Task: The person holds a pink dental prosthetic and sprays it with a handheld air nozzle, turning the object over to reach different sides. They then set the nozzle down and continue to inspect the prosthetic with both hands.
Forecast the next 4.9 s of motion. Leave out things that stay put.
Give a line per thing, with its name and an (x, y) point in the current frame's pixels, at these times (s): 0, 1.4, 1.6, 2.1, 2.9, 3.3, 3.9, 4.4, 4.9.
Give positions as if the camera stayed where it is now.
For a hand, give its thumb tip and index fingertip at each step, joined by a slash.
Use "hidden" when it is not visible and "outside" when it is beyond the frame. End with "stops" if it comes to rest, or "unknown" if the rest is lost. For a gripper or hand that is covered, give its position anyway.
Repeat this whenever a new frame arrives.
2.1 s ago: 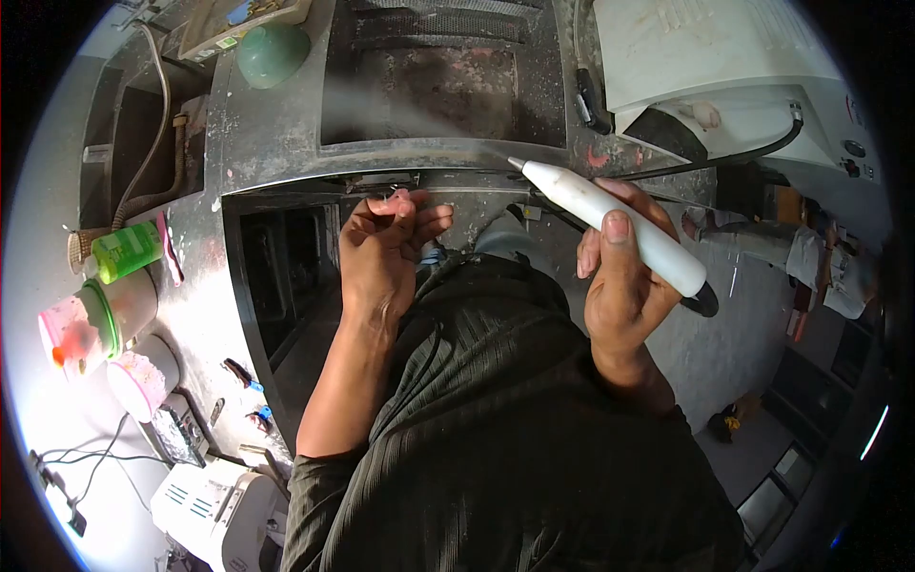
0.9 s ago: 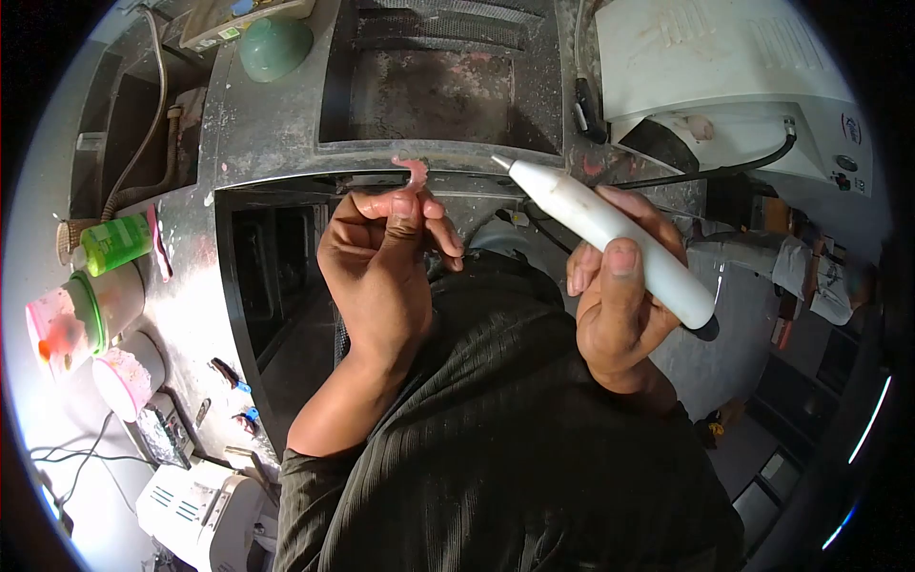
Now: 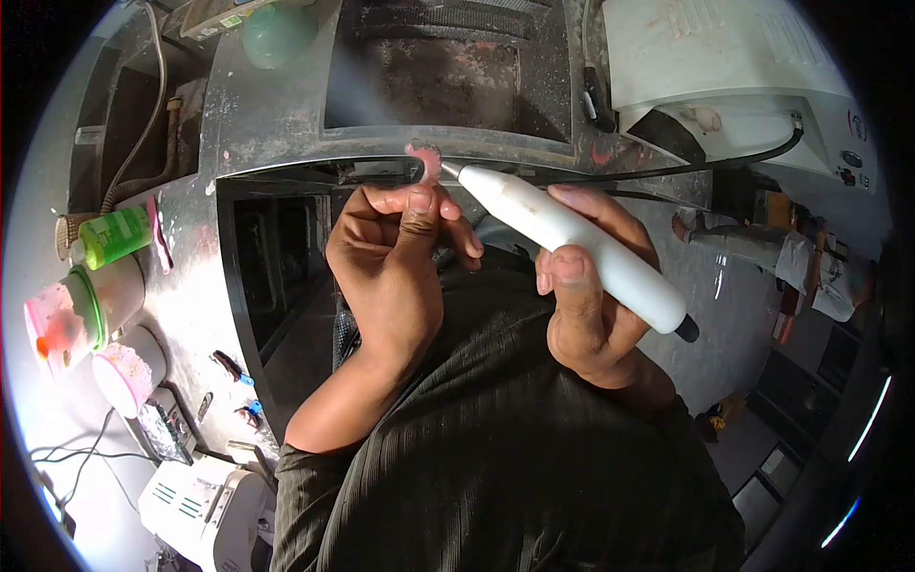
pink dental prosthetic with wire clasps: (427, 160) (427, 166) (427, 164) (417, 163) (401, 172) (410, 177) (413, 190) (426, 170) (431, 139)
white handheld spray nozzle: (572, 245) (565, 251) (562, 246) (554, 241) (552, 253) (556, 261) (598, 238) (622, 224) (618, 222)
left hand: (426, 193)/(430, 196) (430, 195)/(430, 208) (429, 191)/(427, 206) (423, 189)/(422, 205) (404, 199)/(408, 209) (410, 203)/(414, 212) (417, 196)/(424, 190) (414, 196)/(399, 202) (411, 166)/(402, 179)
right hand: (558, 257)/(578, 203) (532, 262)/(559, 210) (537, 256)/(556, 199) (521, 250)/(544, 202) (523, 259)/(542, 216) (527, 271)/(546, 229) (585, 245)/(586, 206) (626, 231)/(622, 187) (614, 237)/(619, 180)

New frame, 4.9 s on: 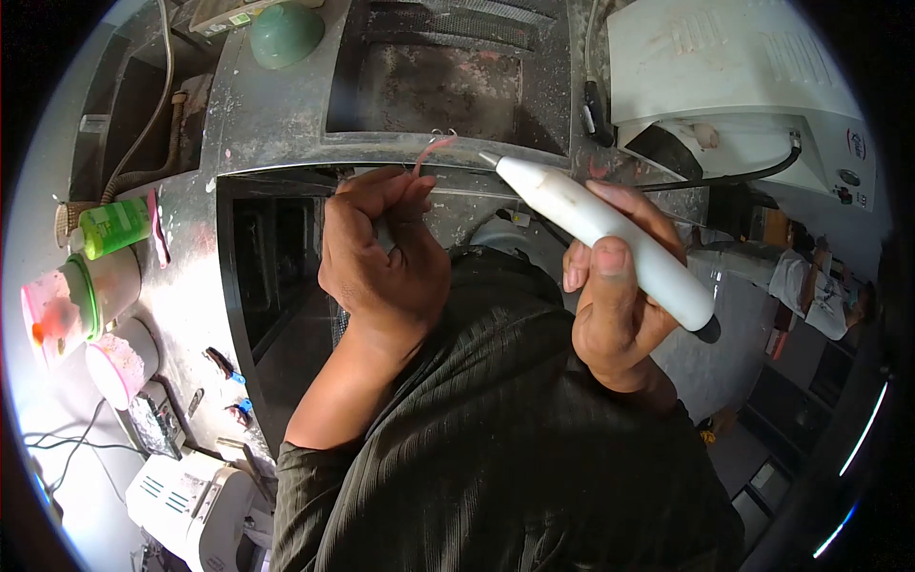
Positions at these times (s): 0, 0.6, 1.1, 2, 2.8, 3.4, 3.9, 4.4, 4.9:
pink dental prosthetic with wire clasps: (430, 150) (435, 154) (421, 155) (412, 157) (408, 161) (411, 169) (391, 206) (376, 201) (389, 208)
white handheld spray nozzle: (608, 237) (578, 243) (584, 235) (576, 241) (560, 244) (556, 253) (594, 227) (594, 224) (596, 215)
left hand: (410, 176)/(400, 187) (404, 185)/(401, 190) (390, 190)/(389, 190) (382, 194)/(383, 191) (380, 195)/(377, 197) (397, 195)/(381, 207) (364, 225)/(393, 208) (322, 250)/(374, 241) (341, 242)/(377, 209)
right hand: (603, 252)/(611, 196) (550, 253)/(572, 215) (549, 246)/(566, 210) (536, 251)/(551, 220) (518, 256)/(527, 224) (520, 259)/(544, 221) (578, 231)/(587, 197) (590, 221)/(592, 188) (589, 218)/(591, 186)

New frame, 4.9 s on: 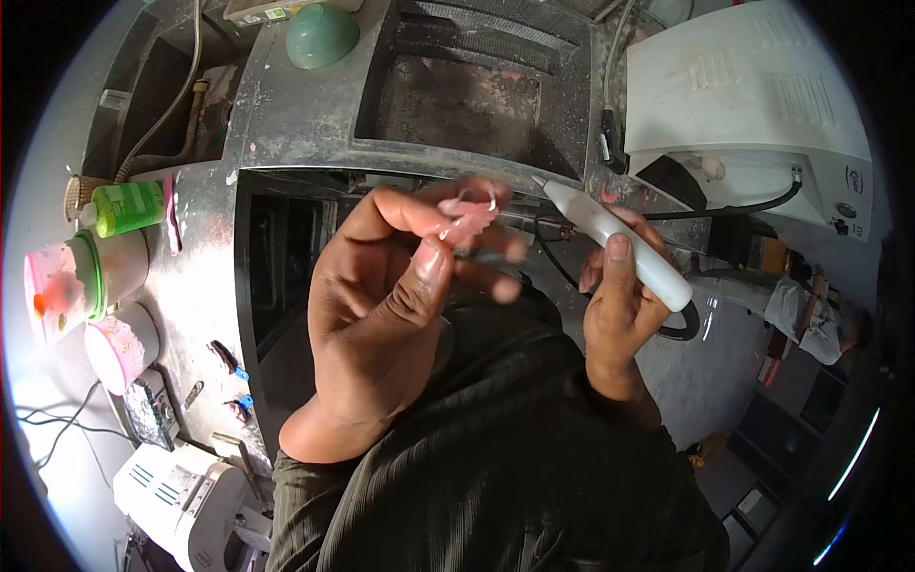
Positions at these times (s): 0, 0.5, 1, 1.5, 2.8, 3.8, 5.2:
pink dental prosthetic with wire clasps: (467, 219) (457, 191) (435, 199) (419, 226) (468, 204) (466, 190) (507, 228)
white handheld spray nozzle: (618, 240) (622, 235) (617, 234) (614, 232) (616, 228) (645, 251) (674, 305)
left hand: (421, 244)/(453, 218) (412, 236)/(429, 205) (388, 203)/(409, 198) (387, 185)/(416, 180) (466, 222)/(477, 169) (458, 226)/(480, 209) (499, 273)/(515, 236)
right hand: (612, 242)/(615, 214) (619, 234)/(621, 208) (617, 233)/(614, 203) (604, 231)/(607, 207) (610, 223)/(611, 202) (662, 267)/(649, 222) (715, 406)/(688, 264)

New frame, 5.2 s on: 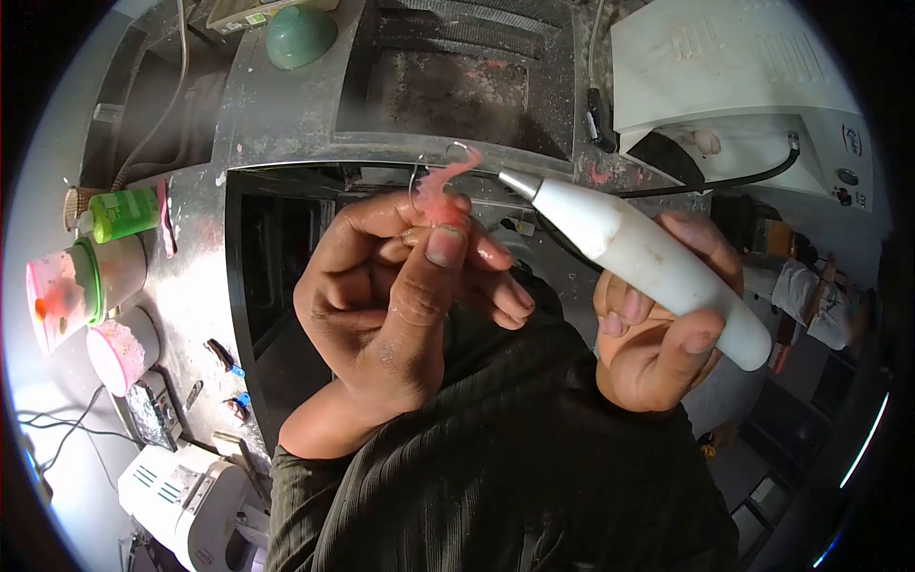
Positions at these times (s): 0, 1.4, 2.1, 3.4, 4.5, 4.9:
pink dental prosthetic with wire clasps: (440, 186) (382, 183) (398, 203) (422, 193) (417, 232) (396, 221)
white handheld spray nozzle: (648, 262) (600, 278) (624, 266) (661, 253) (671, 247) (668, 241)
left hand: (431, 232)/(455, 196) (373, 232)/(414, 201) (402, 225)/(417, 212) (428, 239)/(415, 209) (420, 225)/(457, 198) (409, 214)/(438, 176)
right hand: (708, 381)/(663, 215) (660, 339)/(623, 209) (692, 347)/(638, 216) (727, 310)/(671, 213) (710, 277)/(682, 215) (721, 273)/(674, 198)

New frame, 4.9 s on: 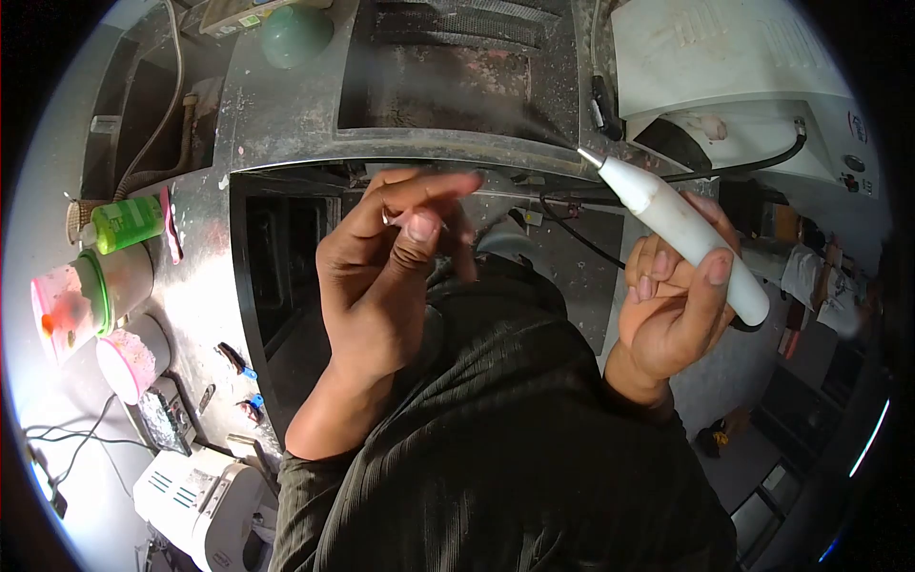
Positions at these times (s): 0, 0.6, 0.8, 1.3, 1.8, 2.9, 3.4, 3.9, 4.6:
pink dental prosthetic with wire clasps: (405, 220) (418, 183) (415, 178) (423, 199) (418, 195) (418, 186) (411, 183) (414, 185) (410, 202)
white handheld spray nozzle: (682, 233) (664, 221) (652, 226) (668, 227) (628, 237) (578, 215) (588, 208) (596, 206) (656, 173)
left hand: (418, 214)/(446, 173) (397, 211)/(389, 191) (400, 215)/(374, 195) (415, 223)/(385, 214) (413, 205)/(401, 192) (412, 197)/(394, 200) (411, 195)/(390, 201) (416, 198)/(403, 193) (389, 230)/(360, 228)
right hand: (736, 266)/(687, 189) (720, 248)/(668, 176) (708, 257)/(661, 176) (719, 278)/(674, 179) (657, 317)/(644, 199) (589, 275)/(587, 181) (593, 255)/(593, 172) (598, 254)/(599, 167) (707, 186)/(654, 130)

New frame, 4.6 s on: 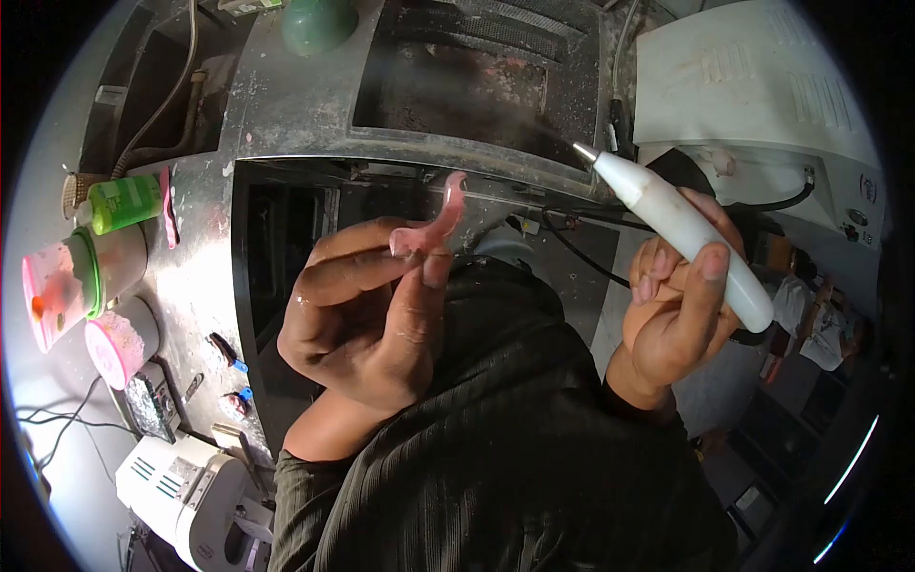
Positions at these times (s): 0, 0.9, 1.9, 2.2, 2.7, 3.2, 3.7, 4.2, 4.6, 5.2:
pink dental prosthetic with wire clasps: (439, 226) (485, 260) (608, 199) (605, 184) (620, 186) (616, 185) (616, 185) (616, 185) (616, 185) hidden
white handheld spray nozzle: (682, 233) (691, 266) (731, 300) (746, 324) (756, 313) (751, 310) (754, 298) (742, 321) (703, 294) (597, 152)
small pink dental prosthetic: hidden hidden (654, 194) (654, 194) (654, 194) hidden hidden hidden (583, 143) (365, 139)
left hand: (427, 263)/(399, 260) (471, 292)/(431, 254) (611, 193)/(611, 186) (610, 180)/(608, 176) (629, 178)/(629, 166) (639, 199)/(648, 192) (643, 202)/(650, 191) (643, 207)/(646, 201) (576, 143)/(579, 138) (364, 155)/(381, 149)
right hand: (727, 256)/(684, 189) (706, 270)/(690, 240) (740, 300)/(730, 284) (754, 323)/(747, 310) (763, 311)/(755, 300) (756, 307)/(749, 297) (761, 295)/(752, 285) (750, 319)/(741, 307) (713, 292)/(701, 275) (612, 144)/(581, 119)

